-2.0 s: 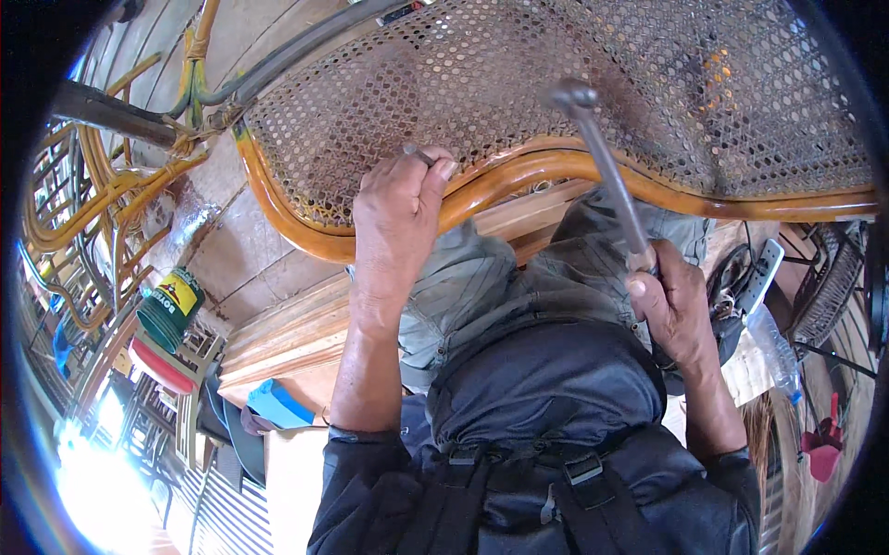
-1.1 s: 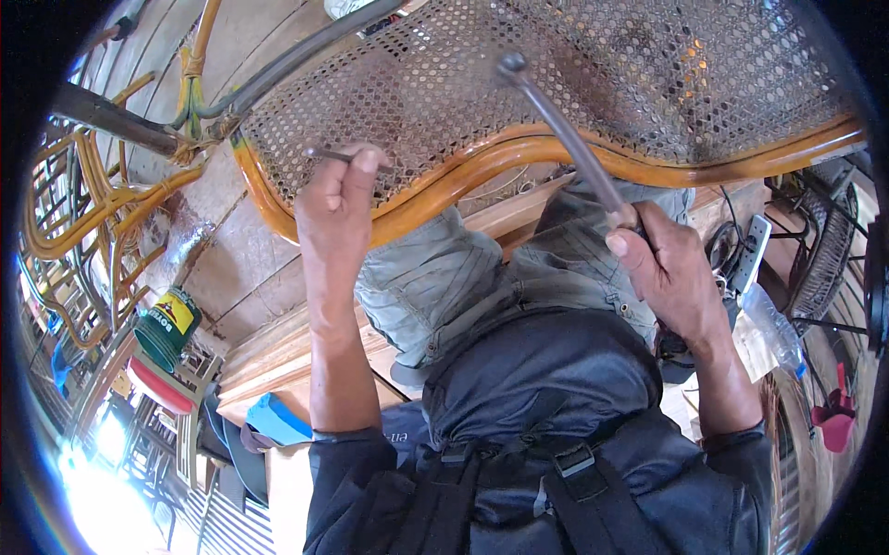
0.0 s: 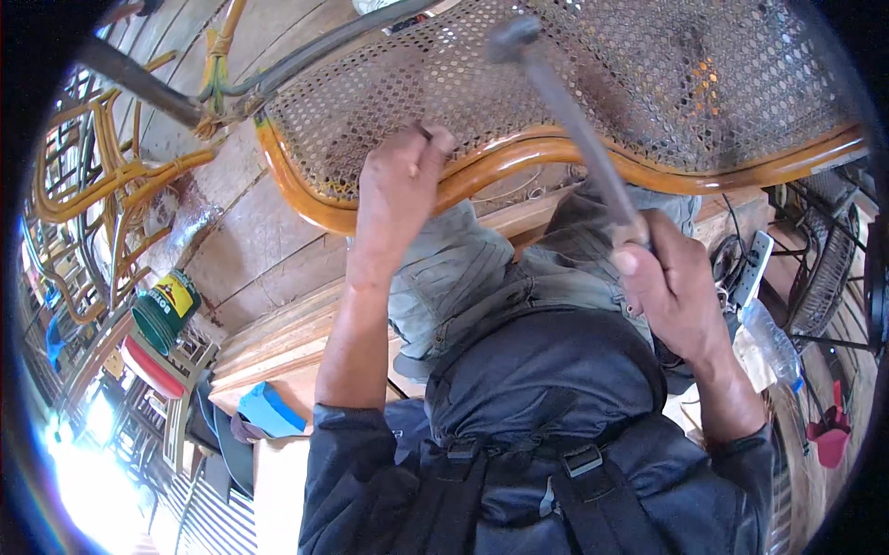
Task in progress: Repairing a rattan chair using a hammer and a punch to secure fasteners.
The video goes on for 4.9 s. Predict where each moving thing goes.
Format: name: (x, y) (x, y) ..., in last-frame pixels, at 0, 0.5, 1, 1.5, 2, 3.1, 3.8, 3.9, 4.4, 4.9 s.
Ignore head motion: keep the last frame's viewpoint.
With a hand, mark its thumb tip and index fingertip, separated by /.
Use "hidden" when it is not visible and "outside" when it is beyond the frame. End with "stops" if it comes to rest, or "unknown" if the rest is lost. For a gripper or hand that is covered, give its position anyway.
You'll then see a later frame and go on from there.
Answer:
claw hammer with blue wrapped grip: (606, 180) (591, 228) (565, 220) (525, 228) (560, 186) (542, 182) (543, 180) (522, 211) (624, 151) (607, 131)
thin metal punch: (424, 133) (373, 111) (404, 149) (415, 155) (390, 138) (397, 168) (404, 168) (402, 167) (394, 161) (386, 155)
rattan chair with woven cane back: (569, 67) (569, 67) (569, 67) (569, 67) (569, 67) (569, 67) (569, 67) (569, 67) (494, 39) (509, 19)
left hand: (443, 141)/(427, 150) (389, 122)/(366, 136) (426, 151)/(407, 164) (437, 163)/(417, 169) (420, 151)/(403, 162) (424, 177)/(413, 178) (427, 176)/(418, 178) (428, 175)/(418, 175) (426, 178)/(413, 179) (400, 152)/(392, 156)
right hand: (603, 261)/(622, 250) (601, 274)/(613, 268) (577, 273)/(601, 260) (555, 294)/(581, 268) (574, 246)/(599, 246) (594, 274)/(600, 233) (579, 252)/(605, 229) (567, 272)/(594, 244) (616, 186)/(633, 177) (602, 153)/(618, 161)

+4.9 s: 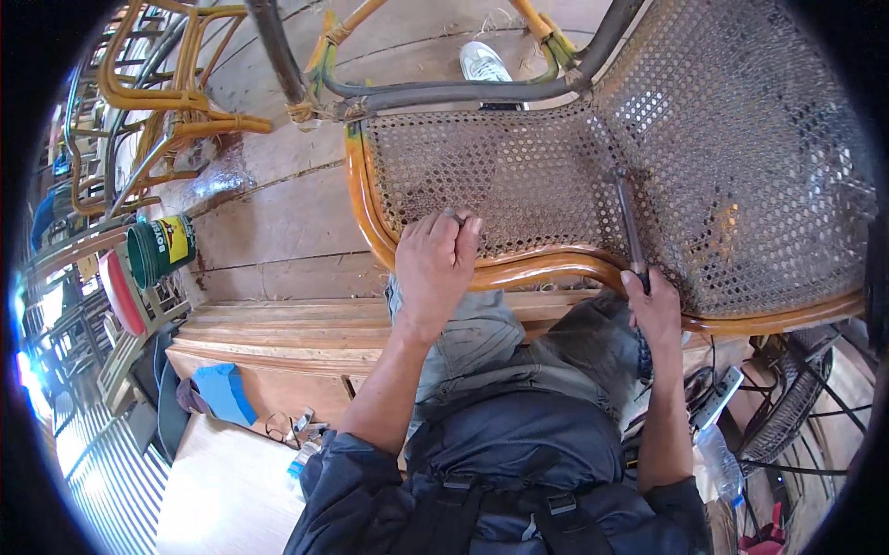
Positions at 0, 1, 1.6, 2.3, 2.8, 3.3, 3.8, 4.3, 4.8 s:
thin metal punch: (461, 219) hidden (399, 497) (382, 363) (378, 244) (379, 229) (374, 236) (362, 250) (365, 245)
rattan chair with woven cane back: (604, 146) (615, 126) (615, 129) (615, 130) (608, 142) (597, 151) (590, 158) (598, 152) (599, 149)
left hand: (475, 222)/(465, 222) (405, 428)/(407, 449) (406, 479)/(400, 496) (399, 387)/(416, 402) (392, 243)/(400, 241) (396, 228)/(399, 221) (390, 231)/(393, 226) (375, 244)/(384, 241) (377, 240)/(387, 236)

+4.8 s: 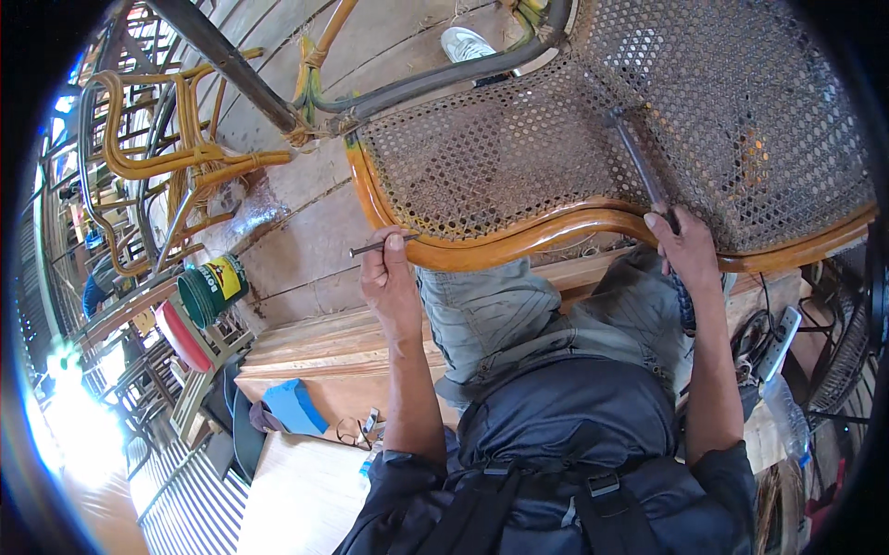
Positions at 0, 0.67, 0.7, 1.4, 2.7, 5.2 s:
claw hammer with blue wrapped grip: (657, 200) (654, 199) (654, 199) (710, 252) hidden (759, 284)
thin metal punch: (382, 244) (381, 239) (383, 239) (457, 226) (334, 221) hidden
rattan chair with woven cane back: (583, 97) (598, 100) (600, 100) (609, 99) (595, 89) (607, 107)
left hand: (392, 238)/(402, 232) (389, 232)/(399, 226) (391, 232)/(400, 226) (475, 223)/(476, 218) (349, 192)/(354, 179) unknown
right hand: (649, 215)/(660, 227) (645, 217)/(655, 224) (646, 218)/(656, 225) (696, 273)/(705, 273) unknown

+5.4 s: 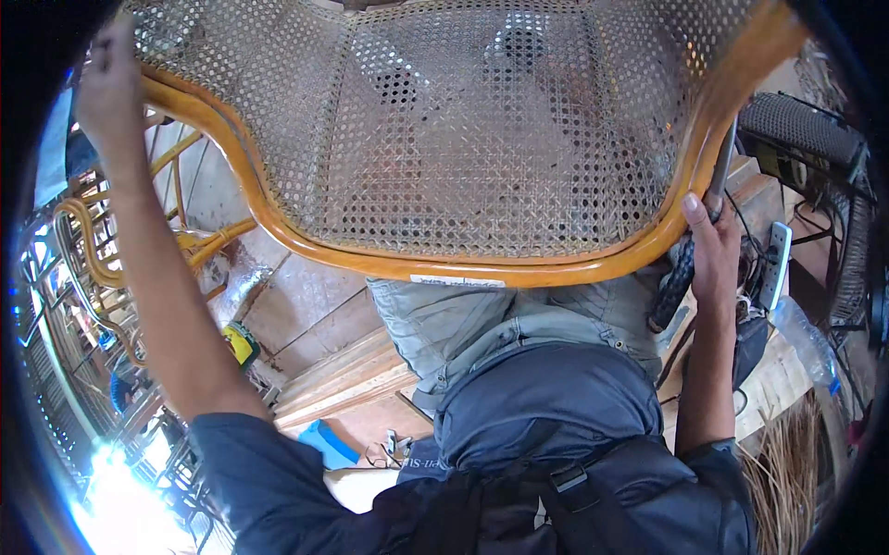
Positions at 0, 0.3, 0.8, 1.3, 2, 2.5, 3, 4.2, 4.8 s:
claw hammer with blue wrapped grip: (713, 198) (747, 184) (746, 182) (753, 194) (543, 239) (478, 279) (404, 239) hidden hidden
thin metal punch: hidden (326, 232) (365, 249) (310, 288) (299, 260) (299, 250) (297, 251) hidden (491, 128)
rattan chair with woven cane back: (458, 90) (447, 86) (447, 88) (453, 84) (406, 109) (406, 109) (429, 103) hidden hidden
right hand: (694, 195)/(688, 195) (729, 173)/(720, 166) (726, 178)/(717, 167) (731, 190)/(732, 177) (540, 300)/(554, 250) (482, 335)/(489, 285) (403, 259)/(429, 246) unknown

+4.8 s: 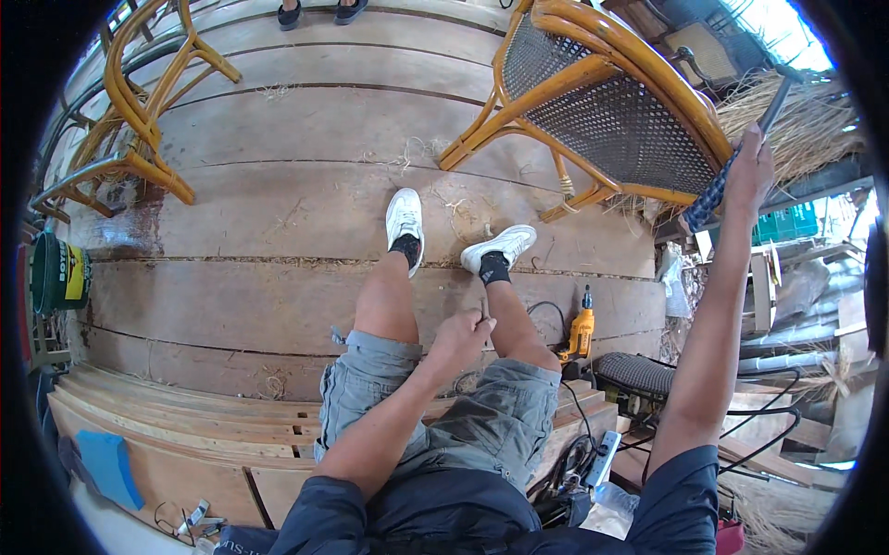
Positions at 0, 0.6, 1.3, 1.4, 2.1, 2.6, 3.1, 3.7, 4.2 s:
claw hammer with blue wrapped grip: (743, 146) (737, 143) (720, 151) (719, 156) (719, 161) (702, 288) (539, 422) (537, 416) (596, 446)
thin metal punch: (483, 312) (487, 319) (484, 324) (475, 328) (473, 327) (450, 270) hidden hidden hidden
rattan chair with woven cane back: (590, 118) (601, 113) (607, 118) (609, 120) (614, 122) (603, 184) (544, 277) (534, 275) (537, 283)
left hand: (490, 320)/(480, 327) (492, 329)/(478, 333) (487, 334)/(473, 336) (487, 333)/(472, 333) (486, 327)/(467, 332) (453, 276)/(469, 279) unknown
right hand: (753, 125)/(737, 142) (749, 109)/(737, 124) (746, 106)/(742, 117) (748, 107)/(741, 118) (748, 114)/(740, 125) (686, 292)/(682, 293) (528, 440)/(533, 437) (535, 423)/(529, 423) (582, 452)/(586, 445)

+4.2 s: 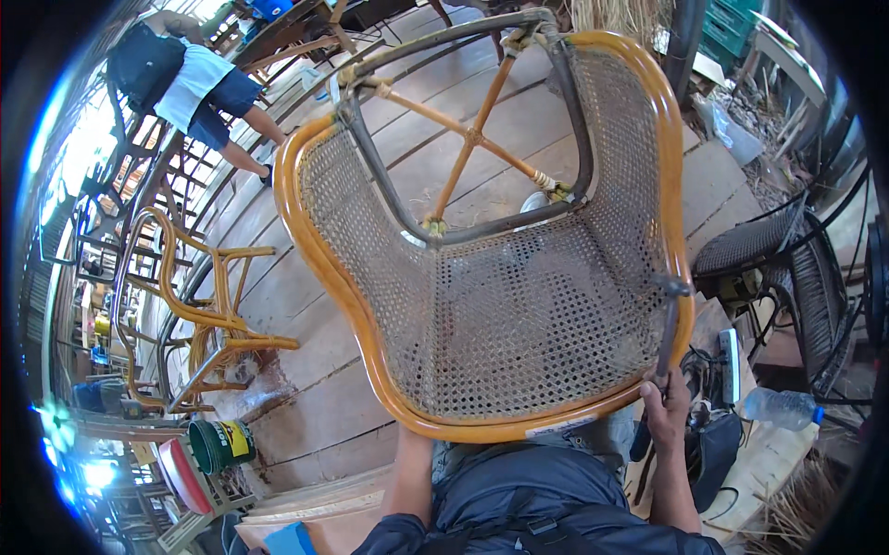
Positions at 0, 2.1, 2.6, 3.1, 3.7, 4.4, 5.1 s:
claw hammer with blue wrapped grip: (663, 368) hidden hidden hidden (560, 41) (565, 53) (560, 45)
thin metal punch: hidden (311, 175) (293, 152) (275, 129) hidden hidden hidden
rattan chair with woven cane back: (493, 257) (436, 116) (438, 109) (440, 100) stops
left hand: (411, 374)/(419, 354) (336, 144)/(311, 149) (322, 162)/(312, 167) (307, 114)/(280, 106) (315, 132)/(288, 107) (324, 144)/(283, 113) (326, 139)/(286, 111)

